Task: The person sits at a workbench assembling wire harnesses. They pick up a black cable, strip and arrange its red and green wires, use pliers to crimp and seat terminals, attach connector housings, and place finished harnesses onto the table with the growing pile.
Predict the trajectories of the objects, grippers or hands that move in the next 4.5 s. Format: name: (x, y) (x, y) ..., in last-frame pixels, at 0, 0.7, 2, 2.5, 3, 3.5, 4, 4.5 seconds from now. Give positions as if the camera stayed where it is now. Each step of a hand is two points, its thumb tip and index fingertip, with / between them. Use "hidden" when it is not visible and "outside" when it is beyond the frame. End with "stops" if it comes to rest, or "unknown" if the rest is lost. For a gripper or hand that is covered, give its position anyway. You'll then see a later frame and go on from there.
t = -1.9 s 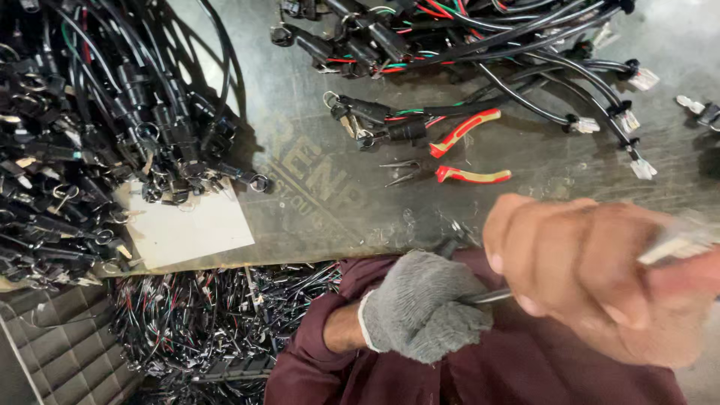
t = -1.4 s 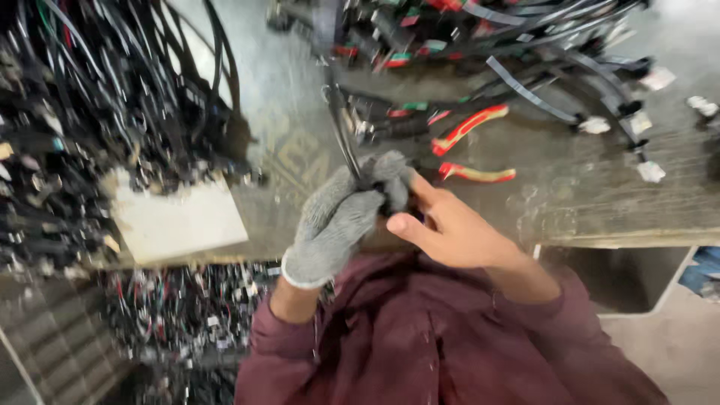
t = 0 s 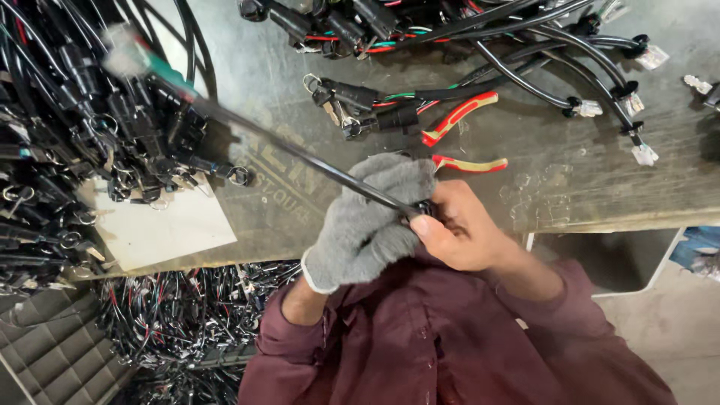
red and yellow pliers: (436, 150) (436, 150) (423, 193) (422, 203) (424, 200) (417, 173) (454, 163) (454, 163)
black key-switch wire harness: (315, 164) (343, 106) (448, 147) (433, 119) (433, 117) (347, 213) hidden hidden
black key-switch wire harness: (456, 93) (456, 93) (456, 93) (456, 93) (456, 93) (456, 93) (443, 98) (272, 129)
left hand: (413, 242)/(415, 192) (395, 202)/(400, 171) (394, 259)/(380, 175) (389, 225)/(359, 180) (399, 233)/(368, 172) (330, 209)/(298, 173) (423, 161)/(399, 87) (193, 245)/(260, 218)
right hand: (423, 222)/(396, 201) (410, 187)/(415, 159) (390, 187)/(417, 177) (419, 205)/(430, 186) (399, 201)/(420, 182) (399, 197)/(424, 146) (468, 118)/(456, 113) (515, 58)/(533, 39)

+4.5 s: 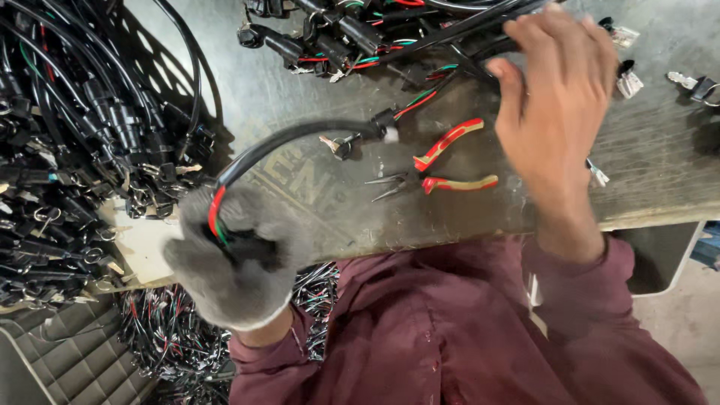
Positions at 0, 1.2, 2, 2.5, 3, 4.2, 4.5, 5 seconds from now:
red and yellow pliers: (430, 172) (430, 172) (430, 172) (430, 172) (430, 172) (430, 172) (413, 168) (406, 197)
black key-switch wire harness: (264, 146) (391, 265) (313, 151) (284, 232) (290, 230) (305, 126) (280, 119) (426, 135)
left hand: (199, 254)/(259, 227) (391, 276)/(404, 278) (344, 203)/(347, 173) (360, 221)/(337, 202) (378, 220)/(354, 189) (371, 194)/(377, 162) (340, 188)/(343, 171) (387, 247)/(386, 224)
right hand: (494, 66)/(509, 48) (406, 296)/(394, 239) (358, 218)/(342, 172) (385, 212)/(374, 182) (386, 221)/(378, 186) (380, 216)/(388, 167) (422, 187)/(433, 143) (400, 191)/(406, 171)

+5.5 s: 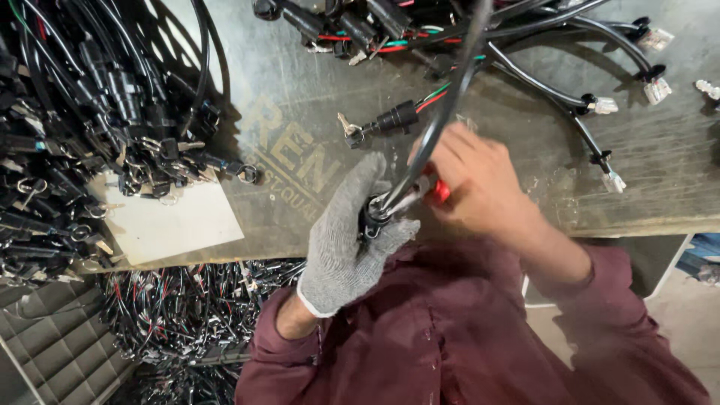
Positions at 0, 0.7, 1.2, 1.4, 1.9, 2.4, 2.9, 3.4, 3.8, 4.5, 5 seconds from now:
red and yellow pliers: (432, 187) (438, 204) (429, 207) (432, 202) (440, 158) (450, 150) stops
black key-switch wire harness: (441, 121) (462, 125) (454, 124) (477, 138) (332, 175) (169, 54) (189, 17) stops
black key-switch wire harness: hidden hidden hidden hidden hidden hidden (458, 125) (379, 262) (336, 239) (388, 102) (315, 208)
left hand: (412, 227)/(376, 160) (401, 222)/(381, 179) (401, 225)/(381, 173) (420, 257)/(410, 181) (310, 200)/(270, 171) (343, 157)/(305, 117) (391, 231)/(393, 211) (288, 194)/(351, 172) (355, 266)/(379, 249) (361, 192)/(375, 170) (386, 218)/(363, 192)
right hand: (428, 189)/(421, 160) (410, 203)/(436, 182) (417, 215)/(423, 183) (394, 197)/(426, 185) (413, 187)/(437, 133) (525, 21)/(505, 23) (478, 159)/(436, 157) (386, 278)/(389, 254) (413, 272)/(409, 206) (441, 177)/(423, 151) (422, 218)/(410, 178)

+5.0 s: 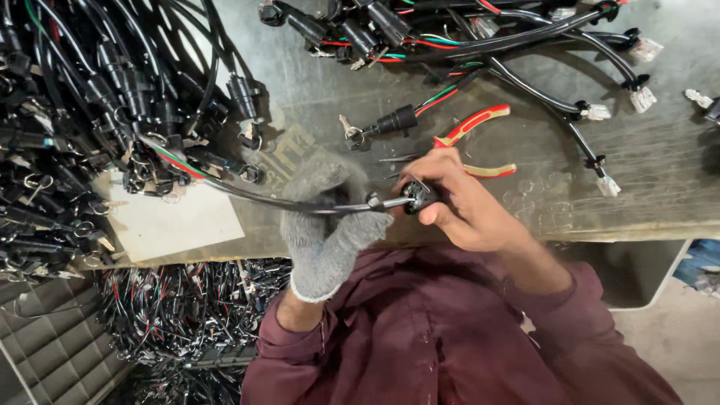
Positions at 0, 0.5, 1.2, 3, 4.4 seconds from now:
red and yellow pliers: (448, 152) (448, 152) (448, 152) (438, 194) (433, 214)
black key-switch wire harness: (315, 208) (317, 172) (340, 226) (461, 135) (496, 184)
left hand: (384, 219)/(362, 193) (387, 207)/(364, 162) (418, 261)/(426, 220) (392, 214)/(412, 191) (425, 272)/(422, 202)
right hand: (420, 220)/(408, 181) (421, 201)/(412, 171) (415, 241)/(387, 229) (404, 197)/(430, 176) (403, 209)/(424, 192)

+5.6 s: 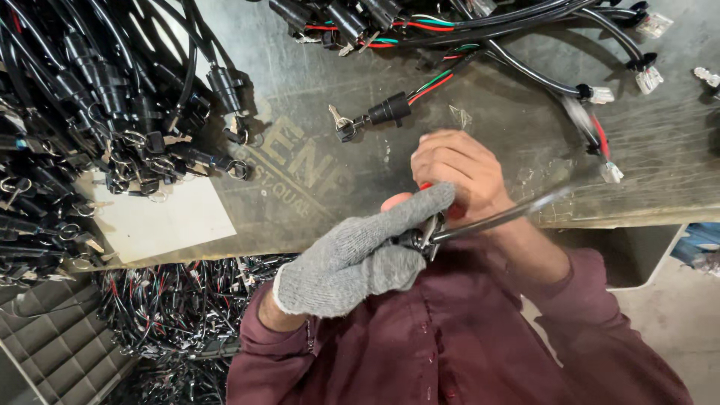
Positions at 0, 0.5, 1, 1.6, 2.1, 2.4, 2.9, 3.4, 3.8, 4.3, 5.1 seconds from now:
red and yellow pliers: (436, 208) (443, 155) (450, 151) (461, 146) stops
black key-switch wire harness: (506, 216) (189, 120) hidden hidden hidden hidden hidden hidden hidden hidden hidden
black key-switch wire harness: (472, 54) (472, 54) (472, 122) (271, 169) (433, 136) (355, 254) (436, 295) (459, 130) (316, 194) (303, 193) (319, 151)
left hand: (407, 270)/(430, 202) (186, 193)/(188, 142) (423, 181)/(404, 144) (316, 290)/(301, 261) (388, 186)/(402, 168) (287, 209)/(339, 202) (417, 286)/(426, 282) (384, 194)/(397, 182) (388, 189)/(372, 161) (406, 215)/(386, 186) (420, 232)/(424, 189)
right hand: (404, 201)/(427, 182) (422, 193)/(431, 128) (439, 148)/(423, 127) (430, 100)/(445, 78) (434, 245)/(409, 238) (378, 279)/(384, 264) (477, 320)/(445, 292) (621, 165)/(524, 148) (400, 183)/(405, 147) (427, 203)/(409, 172) (422, 215)/(394, 200)

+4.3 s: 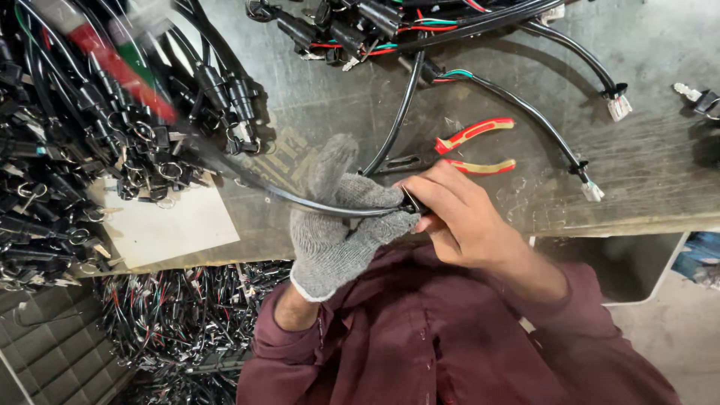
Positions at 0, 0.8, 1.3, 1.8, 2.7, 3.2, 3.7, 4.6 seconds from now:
red and yellow pliers: (446, 155) (446, 155) (446, 155) (469, 148) (427, 192) (428, 201) (436, 210) (429, 228)
black key-switch wire harness: (304, 204) (320, 163) (340, 123) (372, 102) (441, 140) (441, 121) (445, 127) (483, 199)
left hand: (403, 225)/(384, 196) (417, 241)/(420, 199) (395, 193)/(404, 158) (372, 196)/(379, 175) (406, 223)/(377, 149) (403, 225)/(379, 181) (385, 225)/(376, 191) (418, 292)/(417, 220)
right hand: (424, 214)/(406, 184) (419, 225)/(392, 211) (412, 200)/(412, 162) (459, 166)/(480, 141) (400, 186)/(430, 169) (421, 206)/(424, 178) (428, 221)/(441, 198) (390, 232)/(418, 211)

